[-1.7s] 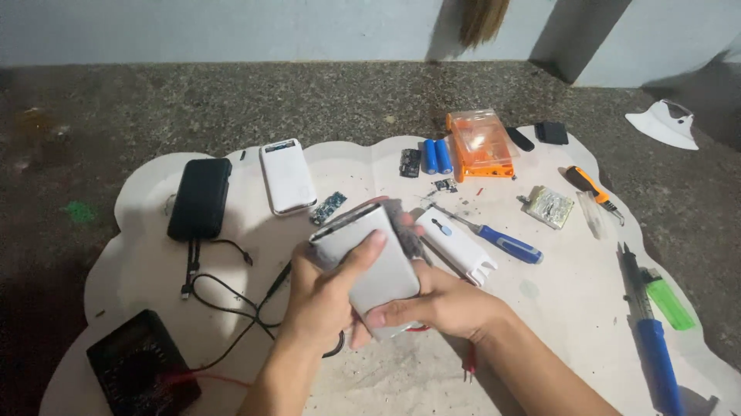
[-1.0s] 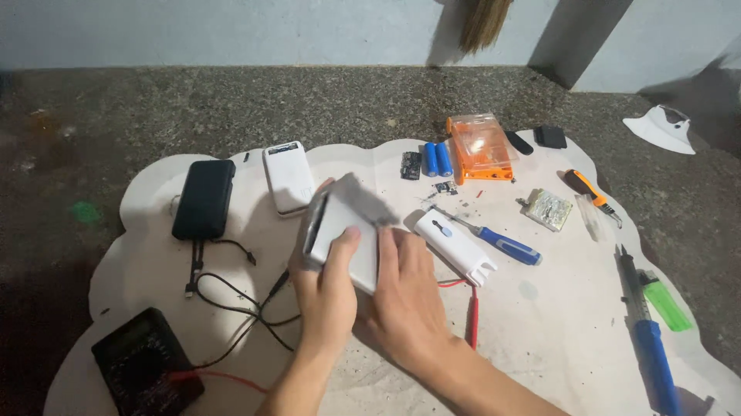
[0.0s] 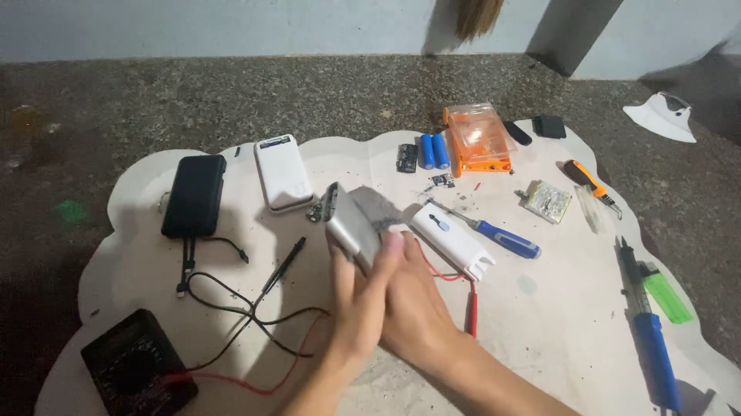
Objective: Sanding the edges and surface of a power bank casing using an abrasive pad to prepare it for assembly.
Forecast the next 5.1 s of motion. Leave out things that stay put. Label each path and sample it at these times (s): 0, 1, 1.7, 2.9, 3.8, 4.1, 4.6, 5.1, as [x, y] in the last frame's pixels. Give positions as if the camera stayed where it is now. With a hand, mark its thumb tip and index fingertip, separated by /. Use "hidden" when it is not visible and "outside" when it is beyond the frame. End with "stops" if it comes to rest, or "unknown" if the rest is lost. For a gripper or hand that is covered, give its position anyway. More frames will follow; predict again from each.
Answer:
silver power bank casing: [353, 231] [383, 261] [455, 261] [455, 259] [441, 283] [446, 269] [474, 237] [461, 242]
gray abrasive pad: [377, 213] hidden hidden hidden hidden [387, 249] [446, 287] [439, 277]
left hand: [373, 239]/[363, 206] [343, 223]/[372, 262] [486, 303]/[478, 240] [443, 282]/[461, 298] [401, 254]/[398, 290] [412, 241]/[412, 246] [424, 258]/[458, 260] [457, 292]/[421, 234]
right hand: [365, 274]/[359, 271] [392, 267]/[392, 182] [484, 215]/[467, 198] [475, 212]/[464, 205] [431, 248]/[410, 195] [456, 236]/[439, 192] [478, 216]/[481, 182] [505, 215]/[460, 203]

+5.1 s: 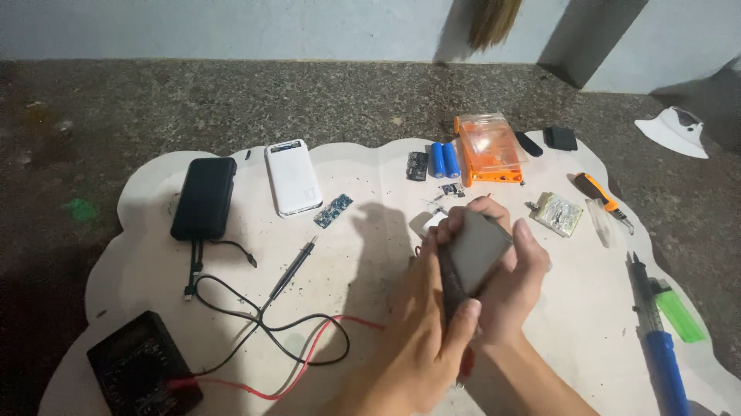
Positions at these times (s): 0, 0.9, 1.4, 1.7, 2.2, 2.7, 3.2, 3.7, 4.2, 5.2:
silver power bank casing: [475, 254] [476, 293] [443, 267] [467, 282] [461, 288] [435, 274] [442, 302] [435, 304] [439, 287] [437, 293]
gray abrasive pad: [449, 289] [420, 287] [422, 288] [415, 277] [436, 298] [393, 260] [393, 272] [403, 308] [391, 262] [393, 265]
left hand: [468, 304]/[431, 244] [447, 273]/[430, 306] [464, 304]/[462, 290] [459, 288]/[457, 265] [433, 263]/[478, 259] [430, 259]/[432, 277] [416, 243]/[436, 272] [408, 252]/[440, 240] [424, 254]/[431, 268] [438, 279]/[430, 266]
right hand: [522, 229]/[475, 215] [493, 219]/[459, 208] [458, 220]/[449, 211] [474, 238]/[451, 190] [493, 223]/[456, 238] [475, 237]/[459, 181] [452, 264]/[422, 200] [399, 259]/[449, 247] [453, 219]/[436, 199] [421, 257]/[424, 208]

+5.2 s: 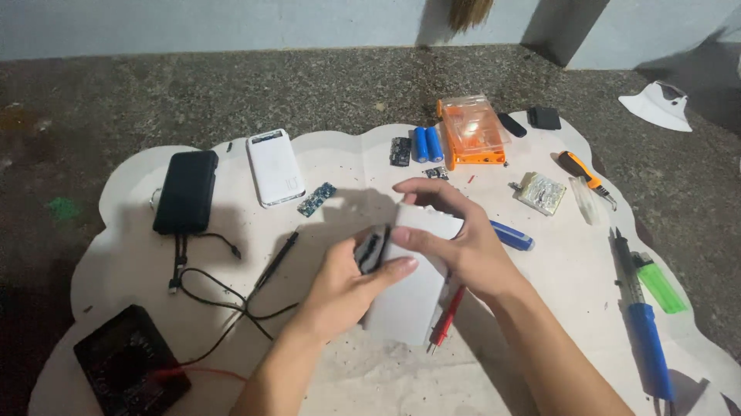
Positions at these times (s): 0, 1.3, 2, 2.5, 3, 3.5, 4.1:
silver power bank casing: [415, 275] [426, 271] [460, 217] [422, 248] [407, 252] [427, 269] [389, 274]
gray abrasive pad: [370, 250] [376, 341] [338, 227] [363, 228] [350, 223] [357, 241] [347, 246]
left hand: [414, 261]/[408, 249] [404, 238]/[403, 277] [342, 214]/[351, 201] [372, 229]/[383, 235] [356, 216]/[357, 209] [364, 217]/[362, 249] [335, 222]/[342, 233]
right hand: [397, 240]/[400, 191] [435, 229]/[400, 174] [465, 193]/[501, 159] [418, 229]/[439, 215] [406, 254]/[422, 248] [425, 254]/[450, 263] [371, 296]/[385, 257]

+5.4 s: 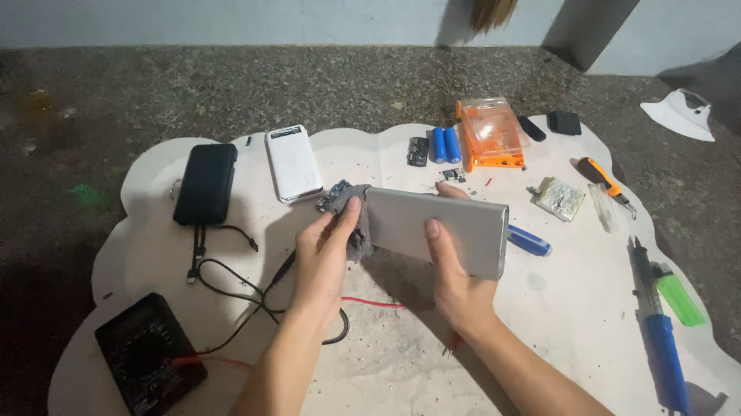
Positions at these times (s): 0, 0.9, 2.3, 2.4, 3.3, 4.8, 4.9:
silver power bank casing: [437, 231] [453, 203] [452, 210] [459, 208] stops
gray abrasive pad: [354, 220] [370, 212] [370, 231] [376, 232] [390, 244] [375, 221] [374, 228]
left hand: [358, 197]/[364, 205] [375, 227]/[364, 192] [384, 244]/[375, 224] [389, 245]/[378, 223] [395, 256]/[391, 239] [381, 218]/[390, 223] [385, 213]/[390, 231]
right hand: [433, 224]/[442, 199] [462, 193]/[455, 164] [444, 201]/[444, 176] [453, 196]/[447, 166] [460, 195]/[447, 168] [454, 197]/[457, 168] [456, 199]/[459, 173]

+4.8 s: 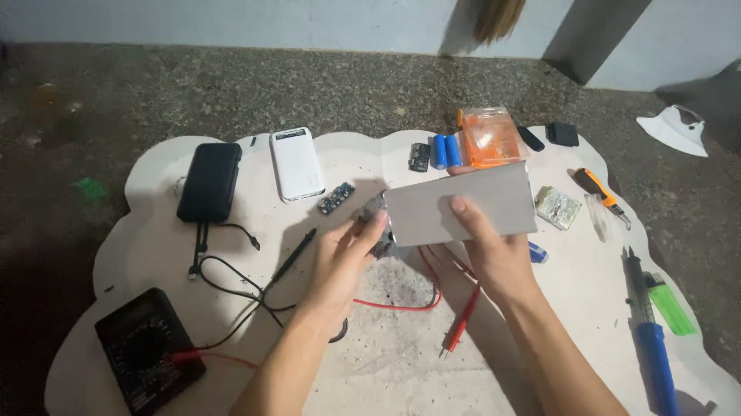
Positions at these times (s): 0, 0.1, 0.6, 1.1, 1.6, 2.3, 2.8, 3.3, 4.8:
silver power bank casing: [460, 206] [461, 208] [464, 210] [459, 217] [460, 211] [461, 212] [482, 197] [454, 209] [456, 252]
gray abrasive pad: [377, 222] [376, 228] [385, 248] [384, 259] [381, 243] [380, 238] [366, 215] [377, 209] [390, 210]
left hand: [383, 219]/[391, 225] [387, 213]/[392, 232] [387, 232]/[375, 210] [385, 239]/[375, 227] [383, 227]/[374, 204] [387, 216]/[380, 207] [335, 204]/[335, 205] [371, 226]/[362, 187] [373, 217]/[369, 183]
right hand: [455, 200]/[459, 172] [456, 202]/[460, 177] [460, 202]/[451, 177] [451, 212]/[440, 188] [448, 195]/[448, 183] [461, 198]/[458, 177] [488, 183]/[483, 173] [438, 202]/[446, 177] [418, 246]/[419, 199]

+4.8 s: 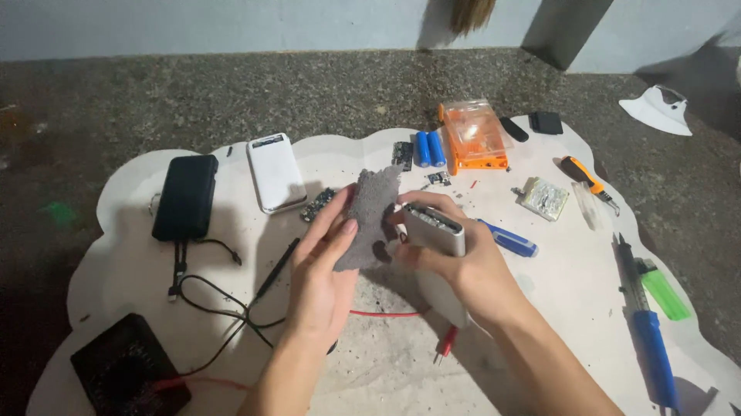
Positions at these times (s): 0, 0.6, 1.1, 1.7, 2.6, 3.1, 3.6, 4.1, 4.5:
silver power bank casing: [440, 257] [443, 263] [458, 264] [456, 265] [458, 270] [460, 262] [464, 260] [474, 257] [466, 252]
gray abrasive pad: [370, 217] [368, 219] [383, 230] [369, 236] [367, 236] [381, 246] [383, 244] [394, 246] [392, 234]
left hand: [351, 227]/[348, 189] [347, 226]/[352, 187] [372, 235]/[389, 229] [355, 228]/[355, 220] [373, 228]/[370, 218] [414, 267]/[394, 244] [376, 223]/[385, 215] [388, 236]/[395, 220] [383, 229]/[366, 224]
right hand: [400, 253]/[399, 204] [407, 254]/[399, 213] [425, 256]/[412, 208] [423, 252]/[406, 219] [423, 265]/[409, 253] [428, 260]/[409, 219] [427, 244]/[412, 219] [432, 234]/[426, 215] [480, 179]/[442, 186]

